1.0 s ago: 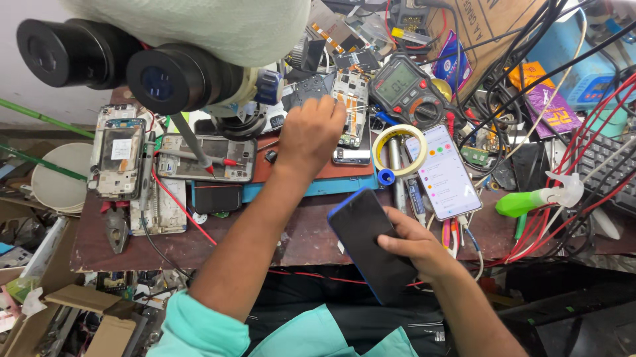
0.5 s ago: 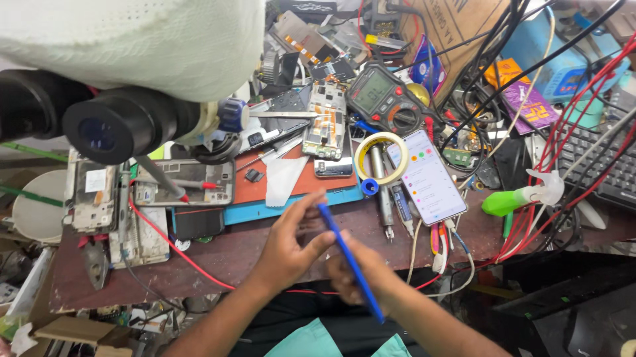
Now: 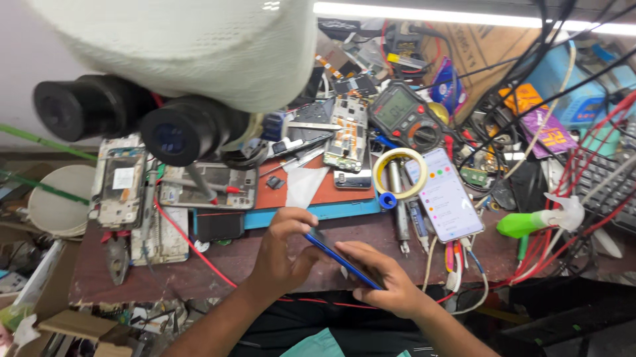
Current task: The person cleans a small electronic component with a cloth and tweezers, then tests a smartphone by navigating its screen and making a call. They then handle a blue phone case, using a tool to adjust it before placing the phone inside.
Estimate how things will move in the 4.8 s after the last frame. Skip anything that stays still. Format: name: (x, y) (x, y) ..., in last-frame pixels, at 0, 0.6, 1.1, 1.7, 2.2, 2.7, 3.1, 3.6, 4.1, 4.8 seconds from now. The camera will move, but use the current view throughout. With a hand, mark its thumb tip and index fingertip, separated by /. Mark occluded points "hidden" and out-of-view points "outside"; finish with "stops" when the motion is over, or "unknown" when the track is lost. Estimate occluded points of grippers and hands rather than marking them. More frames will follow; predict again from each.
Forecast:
blue smartphone with black screen: (345, 260) (355, 268) (354, 268) (363, 252) (350, 244) (374, 243) (387, 261) (302, 288) (336, 321) (363, 285)
left hand: (329, 251)/(305, 228) (342, 267)/(313, 249) (328, 261)/(308, 263) (340, 257)/(349, 232) (317, 237)/(323, 220) (317, 239)/(342, 240) (363, 317)/(369, 262) (347, 343)/(334, 339) outside/(335, 323) (394, 299)/(360, 276)
right hand: (358, 296)/(338, 247) (372, 296)/(346, 251) (375, 298)/(341, 257) (374, 259)/(375, 258) (358, 263)/(388, 248) (411, 244)/(430, 226) (409, 228)/(392, 211) (320, 296)/(300, 289) (360, 266)/(333, 305) (380, 296)/(356, 293)

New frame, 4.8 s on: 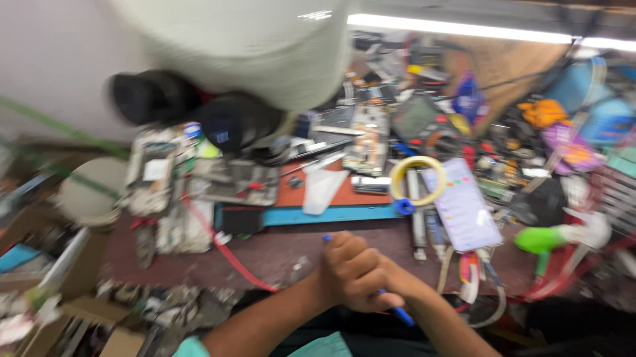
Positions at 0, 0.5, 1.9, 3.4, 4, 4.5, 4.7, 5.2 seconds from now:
blue smartphone with black screen: (376, 289) (386, 280) (404, 289) (389, 262) (374, 260) (388, 270) (369, 265) (363, 282)
left hand: (407, 303)/(373, 279) (414, 283)/(378, 269) (417, 283)/(380, 263) (359, 236)/(370, 225) (346, 249)/(356, 250) (361, 279)/(371, 269) (338, 256)/(347, 238) (349, 229)/(337, 218)
right hand: (392, 302)/(367, 298) (403, 276)/(385, 272) (411, 264)/(397, 258) (380, 256)/(421, 214) (388, 268)/(380, 248) (391, 277)/(382, 264) (380, 270)/(377, 257) (368, 270)/(347, 277)

